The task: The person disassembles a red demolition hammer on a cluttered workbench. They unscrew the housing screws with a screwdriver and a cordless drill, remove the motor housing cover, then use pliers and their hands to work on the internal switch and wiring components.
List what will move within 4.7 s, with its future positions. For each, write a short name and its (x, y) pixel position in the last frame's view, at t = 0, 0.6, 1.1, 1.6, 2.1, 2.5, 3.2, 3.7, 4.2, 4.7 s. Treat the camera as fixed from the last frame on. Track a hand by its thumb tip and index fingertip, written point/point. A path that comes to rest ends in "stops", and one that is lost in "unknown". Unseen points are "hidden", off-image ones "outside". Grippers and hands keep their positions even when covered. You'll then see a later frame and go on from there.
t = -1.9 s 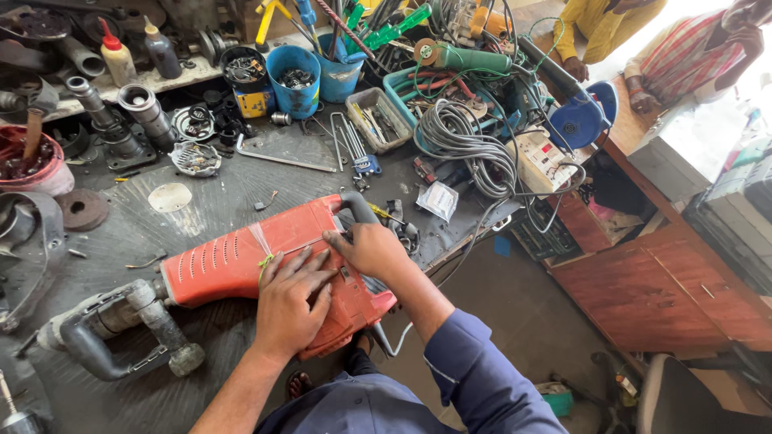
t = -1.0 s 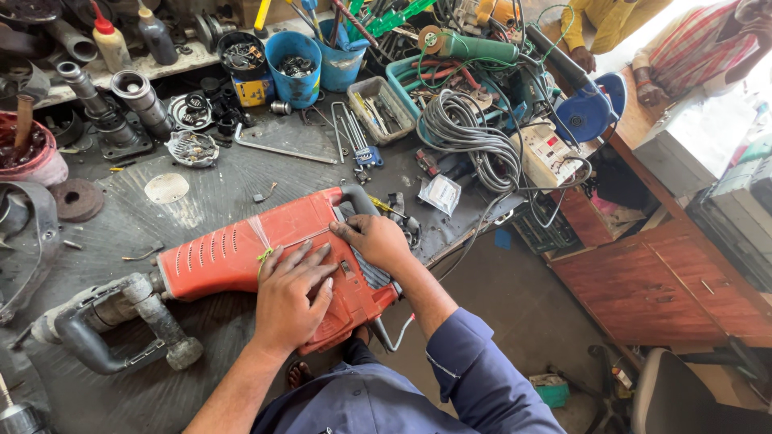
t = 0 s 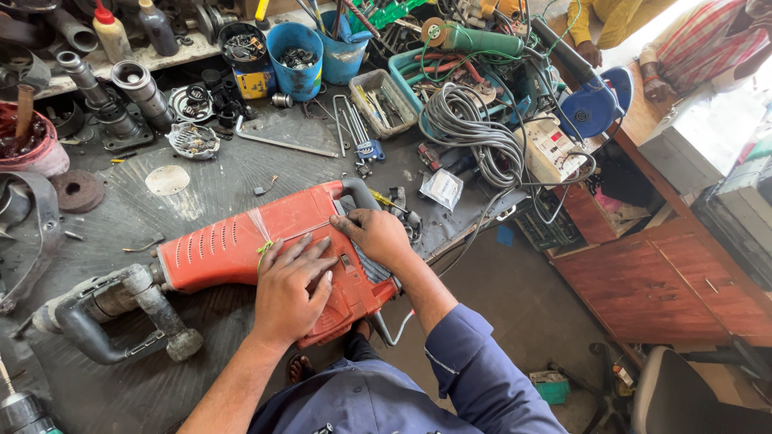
right hand: (333, 222)/(348, 231) (333, 222)/(348, 230) (333, 222)/(346, 227) (343, 219)/(361, 225) (348, 215)/(366, 192) (343, 223)/(360, 186) (343, 225)/(361, 186) (346, 226)/(355, 185) (348, 221)/(351, 191) (349, 222)/(352, 193)

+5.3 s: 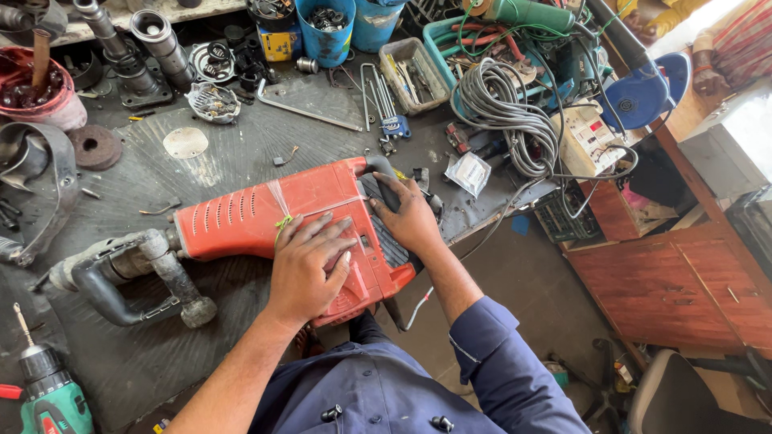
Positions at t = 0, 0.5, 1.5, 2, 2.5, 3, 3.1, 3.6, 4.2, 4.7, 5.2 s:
left hand: (348, 255)/(351, 242) (348, 256)/(352, 242) (347, 255)/(351, 242) (347, 254)/(351, 241) (348, 255)/(351, 241) (348, 256)/(352, 242) (348, 255)/(352, 242) (348, 256)/(352, 241) (330, 246)/(314, 209) (356, 229)/(337, 201) (344, 236)/(329, 205)
right hand: (372, 204)/(377, 173) (373, 204)/(378, 173) (373, 204)/(379, 174) (374, 204)/(378, 173) (377, 202)/(378, 173) (376, 203)/(379, 174) (376, 203)/(379, 174) (375, 205)/(381, 175) (376, 202)/(383, 181) (579, 165)/(597, 158) (515, 150)/(532, 132)

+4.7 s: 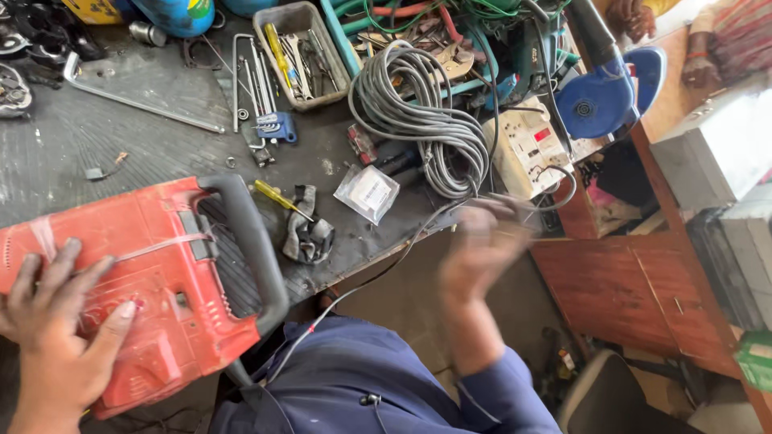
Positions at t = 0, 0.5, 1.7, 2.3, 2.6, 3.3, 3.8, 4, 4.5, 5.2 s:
red demolition hammer: (96, 277) (96, 277) (122, 271) (78, 284) (68, 276) (39, 309) (46, 320) (2, 358) (3, 365) (5, 351)
left hand: (134, 309)/(108, 266) (134, 307)/(106, 266) outside outside outside (122, 426)/(44, 432) outside outside outside outside
right hand: (472, 219)/(496, 213) (414, 177)/(438, 154) (208, 254)/(222, 239) (168, 414)/(164, 361) (160, 389)/(164, 312) (208, 431)/(195, 395) outside/(187, 406) outside/(168, 425) outside (395, 124)/(398, 109)

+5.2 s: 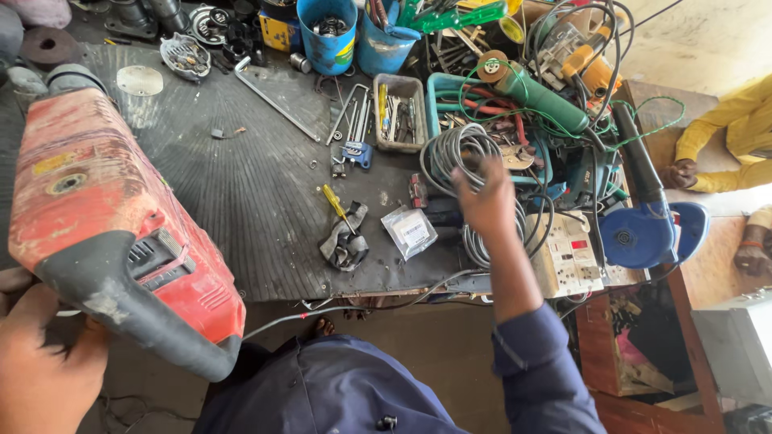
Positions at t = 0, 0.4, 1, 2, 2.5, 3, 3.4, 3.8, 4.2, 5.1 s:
red demolition hammer: (109, 211) (107, 215) (98, 211) (87, 235) (87, 235) (79, 233) (79, 227) (120, 222) (66, 226) (103, 214)
green-handled cutting pliers: hidden hidden (511, 86) (78, 406) (145, 385) (153, 337) (71, 389) (27, 298) (12, 278) (12, 278)
left hand: (104, 304)/(87, 290) (104, 306)/(78, 290) (103, 309)/(72, 298) outside/(28, 422) (107, 429)/(124, 408) (101, 403)/(119, 387) outside outside (56, 322)/outside (93, 293)/(58, 298)
right hand: (457, 171)/(463, 161) (452, 110)/(447, 98) (508, 86)/(500, 73) outside (122, 421)/(119, 397) (140, 345)/(166, 294) (143, 347)/(166, 296) (191, 281)/(199, 258) (100, 340)/(143, 275) (301, 206)/(311, 177)

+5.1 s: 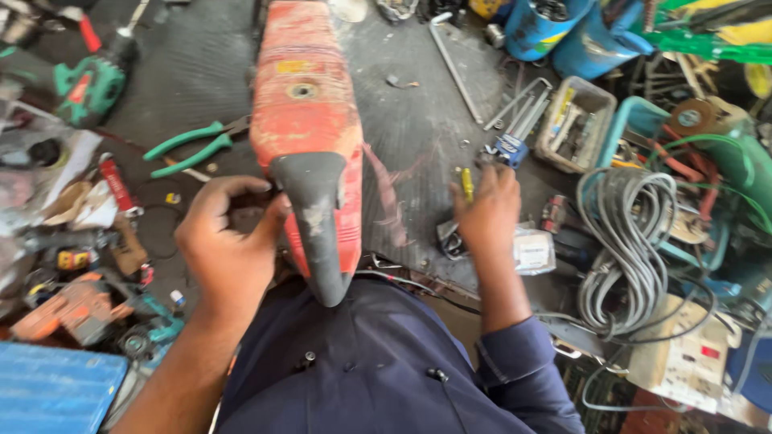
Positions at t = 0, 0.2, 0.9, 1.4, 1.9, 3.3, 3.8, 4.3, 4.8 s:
small yellow screwdriver: (468, 184) (465, 182) (389, 200) (387, 213) (381, 201) (359, 209) (354, 211) (396, 208) (362, 212)
left hand: (285, 195)/(261, 188) (285, 194)/(260, 180) (303, 200)/(242, 125) (301, 197)/(242, 120) (301, 196)/(246, 119) (319, 208)/(223, 130) (305, 205)/(245, 137) (295, 204)/(264, 201) (285, 207)/(266, 220)
right hand: (452, 185)/(477, 162) (458, 189)/(478, 170) (406, 211)/(414, 197) (402, 225)/(410, 206) (390, 210)/(394, 196) (346, 216)/(380, 216) (341, 219)/(375, 226) (383, 219)/(403, 207) (337, 222)/(351, 196)

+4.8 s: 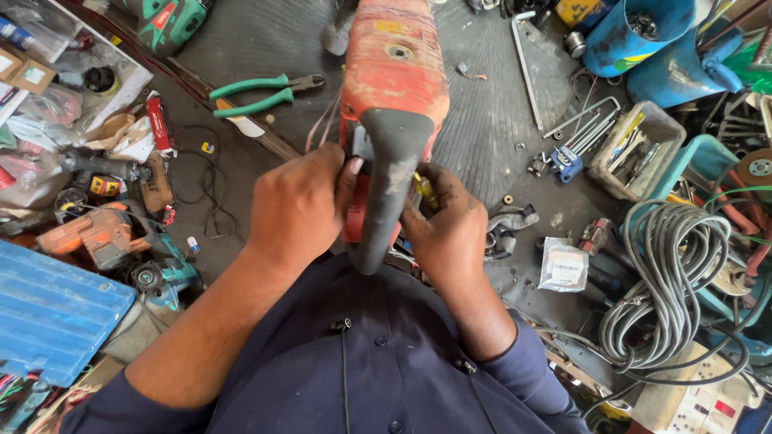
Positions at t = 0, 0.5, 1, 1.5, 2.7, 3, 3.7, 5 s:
red demolition hammer: (392, 96) (386, 91) (386, 91) (386, 79) (385, 94) (388, 90) (389, 95) (390, 97)
small yellow screwdriver: (423, 187) (466, 197) (458, 178) stops
long screwdriver with yellow shaft and green handle: hidden hidden hidden hidden hidden hidden (452, 259) (496, 169)
pink tie strap: (323, 124) (289, 102) (298, 87) hidden hidden hidden hidden hidden
left hand: (359, 163)/(336, 173) (285, 134)/(280, 126) (273, 98)/(275, 89) (372, 166)/(355, 85) (370, 152)/(363, 84) (372, 151)/(359, 87) (379, 152)/(365, 87) (386, 157)/(382, 60)
right hand: (401, 190)/(419, 168) (463, 197)/(469, 189) (539, 161)/(566, 151) outside outside (744, 124)/(752, 122) (489, 295)/(497, 299) (498, 181)/(519, 169)

